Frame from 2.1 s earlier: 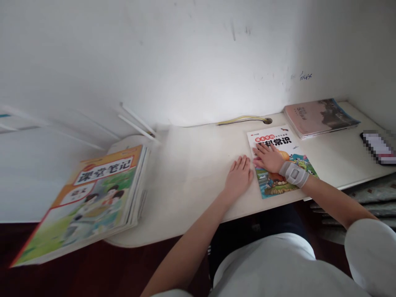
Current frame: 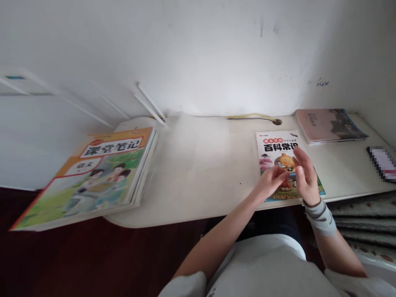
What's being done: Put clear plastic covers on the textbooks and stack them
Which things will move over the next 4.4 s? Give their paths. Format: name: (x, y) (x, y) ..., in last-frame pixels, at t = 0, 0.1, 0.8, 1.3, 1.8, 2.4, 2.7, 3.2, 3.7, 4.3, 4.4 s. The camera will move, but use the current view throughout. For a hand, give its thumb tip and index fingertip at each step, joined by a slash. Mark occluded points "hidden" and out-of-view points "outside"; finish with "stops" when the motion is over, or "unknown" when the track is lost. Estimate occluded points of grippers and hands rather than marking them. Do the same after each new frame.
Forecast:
white encyclopedia book with cartoon cover: (286, 165) (285, 165) (282, 165) (285, 166) (286, 166) (283, 164) (282, 164) (284, 164) (278, 167) (275, 166) (275, 166)
clear plastic book cover: (230, 165) (230, 165) (230, 165) (230, 165) (230, 165) (230, 165) (230, 165) (230, 165) (228, 169) (222, 168) (221, 168)
left hand: (290, 173)/(287, 177) (293, 177)/(290, 179) (285, 155)/(293, 160) (283, 165)/(278, 169) (287, 171)/(285, 175) (287, 164)/(287, 170) (275, 152)/(283, 159) (277, 161)/(275, 166) (237, 179)/(231, 167) (230, 187)/(226, 176) (232, 187)/(226, 175)
right hand: (298, 168)/(298, 148) (302, 164)/(303, 152) (295, 185)/(289, 161) (295, 178)/(301, 152) (306, 164)/(309, 162) (305, 168)/(300, 157) (283, 184)/(281, 157) (302, 174)/(307, 148) (252, 198)/(245, 181) (241, 205)/(237, 189) (238, 208)/(235, 190)

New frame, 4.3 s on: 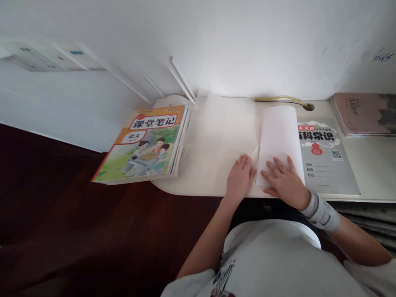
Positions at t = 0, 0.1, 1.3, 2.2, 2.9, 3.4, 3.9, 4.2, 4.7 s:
white encyclopedia book with cartoon cover: (303, 155) (303, 155) (299, 156) (298, 155) (295, 154) (294, 155) (293, 155) (290, 154) (289, 154)
left hand: (255, 170)/(251, 158) (257, 170)/(251, 158) (258, 173)/(252, 157) (265, 175)/(265, 166) (282, 192)/(289, 178) (275, 189)/(283, 177) (280, 188)/(289, 175) (274, 187)/(282, 174) (280, 184)/(285, 171)
right hand: (265, 189)/(262, 173) (262, 191)/(260, 173) (272, 139)/(274, 133) (262, 139)/(261, 127) (277, 129)/(281, 117) (277, 130)/(281, 118) (274, 135)/(277, 122) (273, 139)/(275, 122) (271, 143)/(272, 127)

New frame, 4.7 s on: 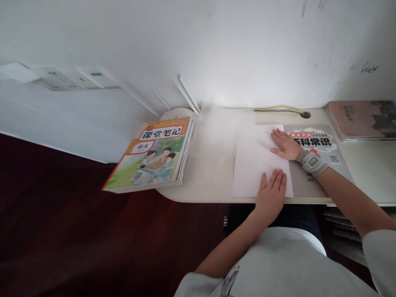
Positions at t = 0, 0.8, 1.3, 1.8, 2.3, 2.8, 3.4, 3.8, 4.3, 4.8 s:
white encyclopedia book with cartoon cover: (288, 159) (288, 159) (309, 158) (316, 162) (313, 160) (305, 172) (305, 184) (295, 174) (294, 167) (298, 166)
clear plastic book cover: (249, 158) (248, 159) (274, 144) (313, 159) (311, 158) (303, 168) (302, 179) (293, 168) (291, 162) (295, 162)
left hand: (280, 189)/(285, 176) (229, 168)/(224, 167) (281, 143)/(274, 148) (320, 151)/(312, 133) (315, 140)/(307, 126) (279, 146)/(269, 143) (283, 143)/(279, 143) (266, 138)/(267, 138) (297, 176)/(286, 157) (287, 167)/(291, 153)
right hand: (270, 150)/(271, 134) (274, 142)/(275, 128) (305, 136)/(286, 134) (364, 145)/(339, 146) (360, 139)/(333, 142) (333, 164)/(339, 148) (348, 163)/(351, 167) (332, 146)/(331, 144) (321, 136)/(321, 134) (269, 171)/(269, 156)

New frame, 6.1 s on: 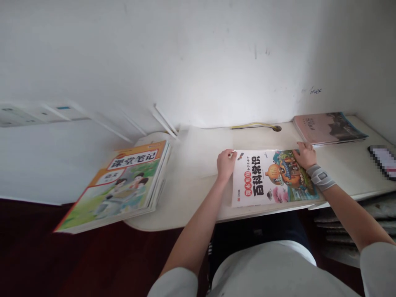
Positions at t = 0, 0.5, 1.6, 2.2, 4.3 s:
white encyclopedia book with cartoon cover: (273, 176) (272, 175) (272, 177) (274, 178) (329, 126)
clear plastic book cover: (273, 175) (272, 175) (272, 177) (274, 178) (329, 126)
left hand: (236, 153)/(237, 152) (240, 149)/(236, 143) (240, 155)/(240, 156) (245, 153)/(239, 160) (312, 142)/(305, 134)
right hand: (294, 150)/(296, 143) (274, 150)/(272, 147) (289, 148)/(296, 151) (288, 157)/(288, 151) unknown

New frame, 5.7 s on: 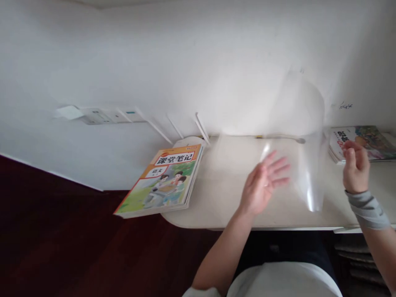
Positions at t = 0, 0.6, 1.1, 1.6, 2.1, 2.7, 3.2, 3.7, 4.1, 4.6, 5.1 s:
clear plastic book cover: (296, 140) (275, 183) (279, 182) (279, 182) (279, 182) (279, 182) (279, 182) (279, 182) (279, 182) (279, 182) (285, 180)
orange Chinese class notes textbook: (164, 179) (164, 179) (164, 178) (167, 184) (257, 156) (260, 179) (259, 178) (258, 179) (262, 177) (279, 175) (276, 178)
left hand: (266, 166)/(276, 157) (229, 191)/(232, 186) (193, 190)/(181, 180) (179, 198)/(180, 193) (225, 180)/(222, 171) (238, 191)/(237, 189) (240, 194)/(232, 186) (239, 194)/(232, 187) (246, 194)/(240, 183) (298, 201)/(308, 190) (300, 204)/(304, 196)

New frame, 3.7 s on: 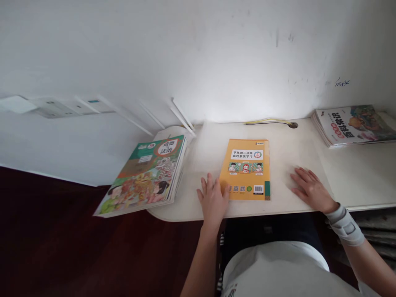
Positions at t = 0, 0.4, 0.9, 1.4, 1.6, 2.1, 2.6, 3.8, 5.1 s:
clear plastic book cover: (265, 169) (265, 169) (265, 169) (274, 169) stops
orange Chinese class notes textbook: (246, 169) (248, 169) (265, 166) (264, 168) (264, 169) (267, 168) (266, 169) (269, 171) (276, 172)
left hand: (227, 185)/(220, 178) (232, 186)/(226, 175) (287, 190)/(297, 179) (290, 192)/(294, 183) (290, 192)/(295, 184) (298, 193)/(302, 184) (301, 196)/(305, 189) (285, 192)/(293, 185) (293, 195)/(300, 183)
right hand: (294, 189)/(291, 176) (294, 188)/(291, 176) (306, 189)/(306, 174) (307, 185)/(305, 174) (311, 184)/(305, 173) (313, 183)/(309, 170) (310, 183)/(308, 171) (309, 187)/(312, 175) (310, 188)/(313, 176)

